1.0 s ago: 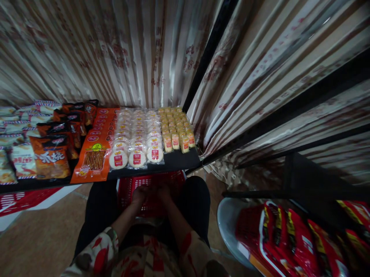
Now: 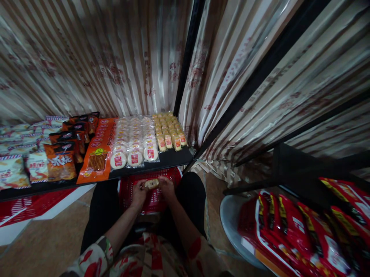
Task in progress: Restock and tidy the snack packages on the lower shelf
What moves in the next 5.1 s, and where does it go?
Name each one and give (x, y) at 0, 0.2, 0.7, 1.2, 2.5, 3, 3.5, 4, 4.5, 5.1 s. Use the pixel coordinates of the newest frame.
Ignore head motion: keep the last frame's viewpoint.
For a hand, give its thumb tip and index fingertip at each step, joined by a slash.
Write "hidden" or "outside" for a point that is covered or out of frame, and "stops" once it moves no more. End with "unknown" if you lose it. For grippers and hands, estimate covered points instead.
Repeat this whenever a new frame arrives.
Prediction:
small yellow snack pack with red label: (151, 184) (152, 183) (155, 183) (157, 181) (162, 176) (164, 174) (164, 174) (166, 174) (168, 172) (171, 162)
left hand: (147, 188)/(147, 182) (147, 187)/(147, 181) (149, 187)/(150, 179) (151, 183)/(152, 175) (159, 172)/(160, 171) (162, 169)/(160, 172) (162, 172)/(158, 175) (162, 175)/(162, 174) (168, 177)/(168, 175) (173, 168)/(170, 166)
right hand: (158, 180)/(156, 179) (160, 179)/(158, 179) (164, 181)/(161, 177) (167, 183)/(161, 177) (168, 178)/(165, 175) (171, 174)/(168, 174) (172, 170)/(169, 173) (173, 168)/(169, 172) (173, 164)/(173, 163) (171, 165)/(171, 161)

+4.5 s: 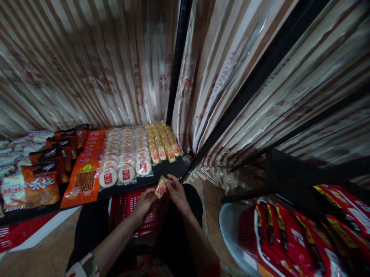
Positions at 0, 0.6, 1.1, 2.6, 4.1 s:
small yellow snack pack with red label: (161, 188) (164, 177) (164, 169) (163, 156) (164, 157)
left hand: (161, 195)/(161, 192) (165, 184)/(163, 181) (164, 180)/(163, 174) (164, 167)/(164, 160) (162, 171)/(163, 161)
right hand: (166, 180)/(166, 176) (164, 181)/(164, 175) (166, 173)/(166, 166) (169, 166)/(167, 157) (173, 168)/(169, 158)

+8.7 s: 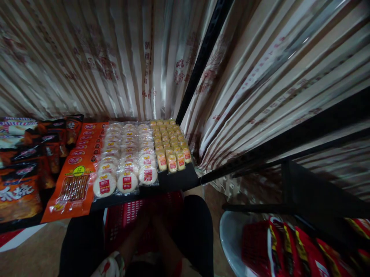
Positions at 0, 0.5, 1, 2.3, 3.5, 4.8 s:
small yellow snack pack with red label: hidden hidden hidden (138, 222) (144, 215) (156, 212)

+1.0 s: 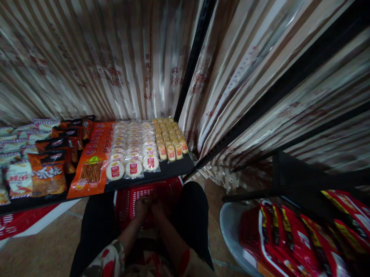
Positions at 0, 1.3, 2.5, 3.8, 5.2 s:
small yellow snack pack with red label: hidden (144, 204) (149, 196) (159, 193) (164, 172)
right hand: (147, 197)/(147, 198) (151, 207)/(147, 199) (152, 203)/(154, 199) (165, 205)/(162, 201) (169, 180)/(166, 174)

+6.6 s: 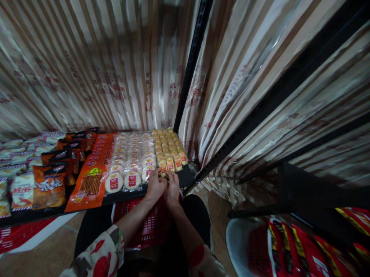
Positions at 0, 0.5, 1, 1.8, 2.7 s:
left hand: (161, 179)/(163, 170) (162, 182)/(166, 174) (160, 181)/(165, 172) (161, 183)/(167, 172) (161, 186)/(169, 179)
right hand: (167, 180)/(165, 172) (169, 181)/(167, 170) (171, 179)/(170, 168) (177, 173)/(176, 163) (178, 179)/(175, 169)

